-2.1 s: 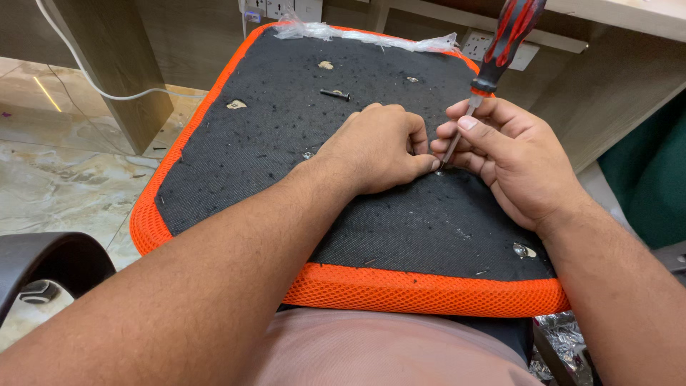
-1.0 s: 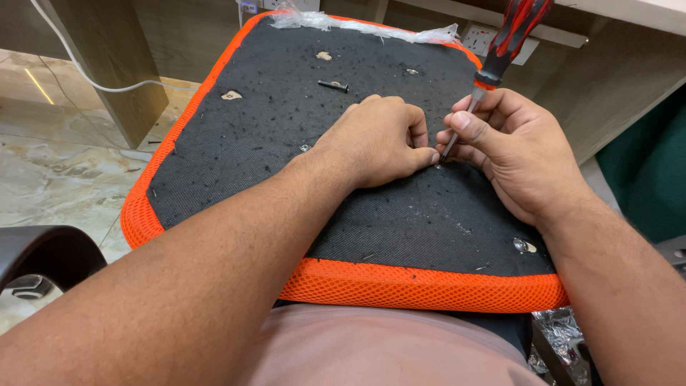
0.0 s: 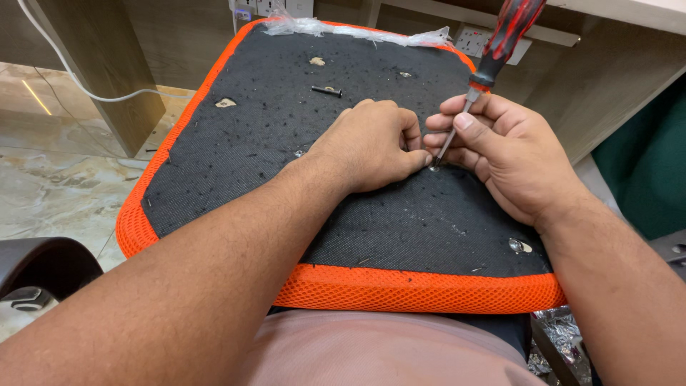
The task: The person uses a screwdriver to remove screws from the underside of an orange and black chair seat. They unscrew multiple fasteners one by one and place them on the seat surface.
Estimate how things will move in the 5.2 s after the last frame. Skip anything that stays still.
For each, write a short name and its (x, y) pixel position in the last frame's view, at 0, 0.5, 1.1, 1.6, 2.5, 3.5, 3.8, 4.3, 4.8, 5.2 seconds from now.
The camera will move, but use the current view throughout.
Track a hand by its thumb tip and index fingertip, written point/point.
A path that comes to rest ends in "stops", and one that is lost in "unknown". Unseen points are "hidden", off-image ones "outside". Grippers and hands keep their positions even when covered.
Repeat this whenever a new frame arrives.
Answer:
right hand: (461, 117)/(449, 107) (458, 118)/(448, 110) (451, 121)/(456, 118) (451, 119)/(457, 115) (450, 119)/(457, 116) (457, 117)/(450, 110) (450, 120)/(454, 116) (449, 121)/(448, 112) (453, 120)/(442, 109) (444, 121)/(443, 117)

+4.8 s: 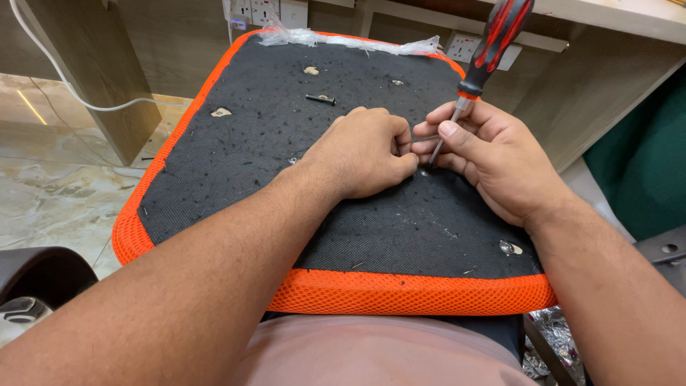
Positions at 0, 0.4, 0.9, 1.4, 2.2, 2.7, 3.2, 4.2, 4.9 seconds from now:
red and black screwdriver: (472, 87) (467, 84) (470, 83) (458, 80) (506, 78) (543, 73) (549, 73) (498, 71) (471, 63)
orange and black chair seat: (330, 169) (330, 169) (332, 171) (329, 169) (325, 152) (331, 147) (339, 145) (328, 153) (327, 153)
left hand: (407, 161)/(397, 161) (409, 165)/(400, 164) (417, 172)/(399, 163) (411, 163)/(398, 160) (399, 148)/(385, 146) (426, 155)/(415, 148) (484, 182)/(465, 169) (374, 138)/(361, 119) (343, 140)/(331, 135)
right hand: (445, 126)/(434, 116) (436, 127)/(436, 123) (444, 127)/(436, 124) (432, 128)/(437, 121) (463, 109)/(458, 106) (517, 97)/(497, 108) (568, 79)/(534, 109) (521, 66)/(493, 106) (462, 75)/(446, 87)

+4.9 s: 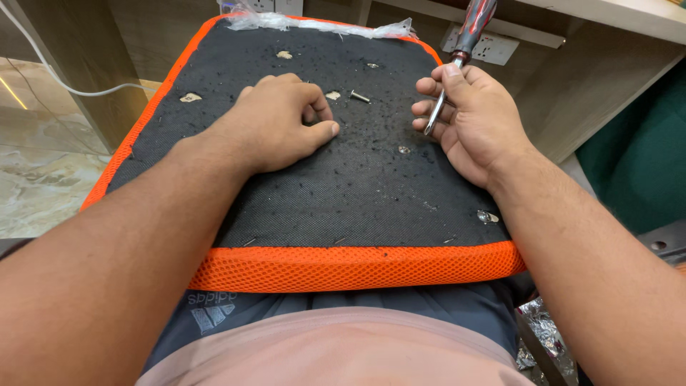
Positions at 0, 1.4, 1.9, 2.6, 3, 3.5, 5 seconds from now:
red and black screwdriver: (462, 54) (448, 53) (452, 56) (463, 35) (379, 11) (372, 39) (375, 45)
orange and black chair seat: (316, 143) (326, 141) (333, 142) (370, 137) (372, 138) (384, 144) (395, 146)
black screw: hidden hidden hidden hidden hidden (276, 121) (263, 150)
left hand: (332, 130)/(320, 125) (263, 134)/(256, 125) (239, 132)/(233, 130) (283, 104)/(277, 109) (299, 94)/(293, 87) (294, 130)/(298, 135) (261, 139)/(291, 134)
right hand: (452, 66)/(437, 78) (450, 75)/(433, 79) (452, 80)/(438, 81) (458, 60)/(442, 56) (375, 38)/(357, 31) (360, 64)/(356, 63) (370, 78)/(364, 71)

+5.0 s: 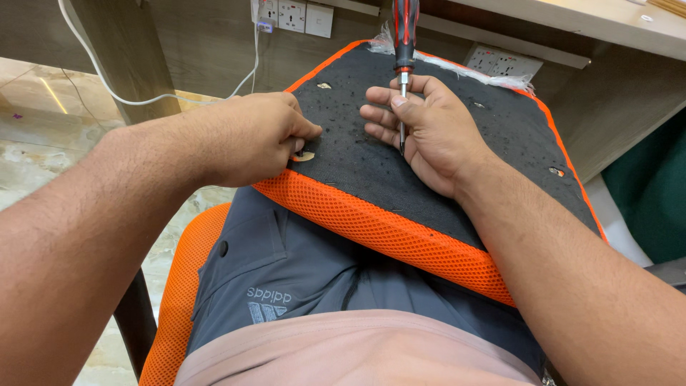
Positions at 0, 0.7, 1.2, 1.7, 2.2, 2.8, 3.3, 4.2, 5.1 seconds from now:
red and black screwdriver: (404, 62) (383, 67) (351, 35) (358, 47) (340, 50) (329, 55) (325, 53) (329, 60) (330, 59)
black screw: (297, 153) hidden hidden (317, 141) (314, 143) (309, 148) (308, 150) stops
left hand: (296, 143)/(322, 140) (314, 146)/(311, 140) (315, 145)/(308, 134) (319, 155)/(311, 143) (316, 153)/(314, 152) (315, 162)/(315, 153) (313, 167)/(308, 146) (304, 166)/(305, 150) (298, 165)/(305, 146)
right hand: (397, 92)/(392, 85) (363, 89)/(353, 91) (336, 62)/(326, 59) (340, 78)/(330, 68) (328, 84)/(322, 73) (323, 94)/(309, 84) (316, 95)/(302, 79) (311, 105)/(314, 99) (316, 102)/(305, 90)

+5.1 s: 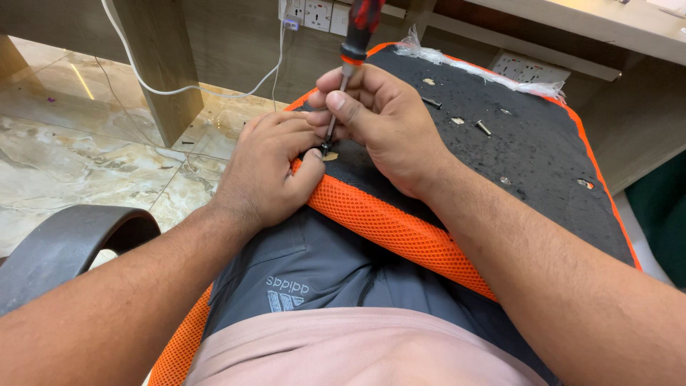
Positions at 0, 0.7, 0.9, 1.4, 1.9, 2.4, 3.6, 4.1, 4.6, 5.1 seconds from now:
left hand: (315, 158)/(323, 141) (319, 108)/(323, 106) (329, 108)/(310, 89) (315, 131)/(296, 114) (307, 127)/(286, 122) (309, 129)/(291, 127) (311, 113)/(284, 126) (314, 109)/(280, 126) (306, 129)/(292, 129) (298, 130)/(285, 132)
right hand: (337, 96)/(326, 84) (331, 97)/(337, 88) (345, 91)/(330, 77) (338, 84)/(320, 80) (327, 92)/(316, 85) (334, 90)/(318, 91) (324, 105)/(330, 105) (334, 94)/(328, 100) (333, 100)/(318, 95) (333, 103)/(316, 102)

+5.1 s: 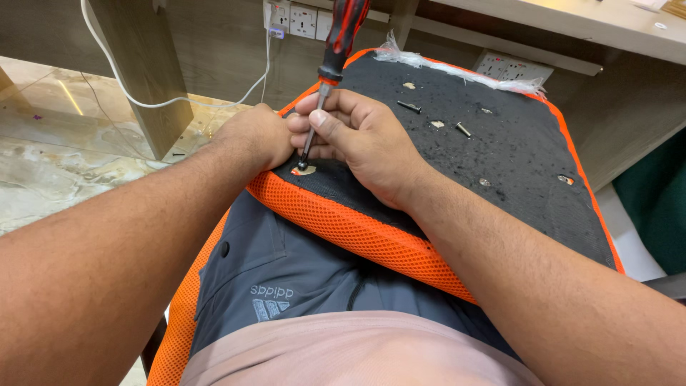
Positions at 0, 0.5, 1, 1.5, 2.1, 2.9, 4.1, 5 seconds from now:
red and black screwdriver: (330, 73) (329, 73) (325, 73) (323, 76) (345, 81) (336, 78) (303, 71) (275, 85)
orange and black chair seat: (423, 162) (425, 162) (425, 160) (426, 161) (427, 162) (426, 161) (399, 161) (385, 169)
black screw: (302, 166) (303, 166) (304, 165) (303, 167) (305, 166) (303, 168) (272, 171) (257, 187)
left hand: (287, 140)/(275, 142) (304, 121)/(271, 131) (297, 120)/(269, 139) (300, 126)/(273, 136) (295, 135)/(278, 136) (289, 140)/(275, 140) (272, 134)/(240, 102) (243, 127)/(204, 117)
right hand: (317, 114)/(300, 113) (315, 110)/(305, 114) (315, 108)/(306, 116) (312, 114)/(305, 119) (324, 110)/(305, 103) (319, 113)/(302, 111) (284, 114)/(271, 115) (251, 139)/(253, 124)

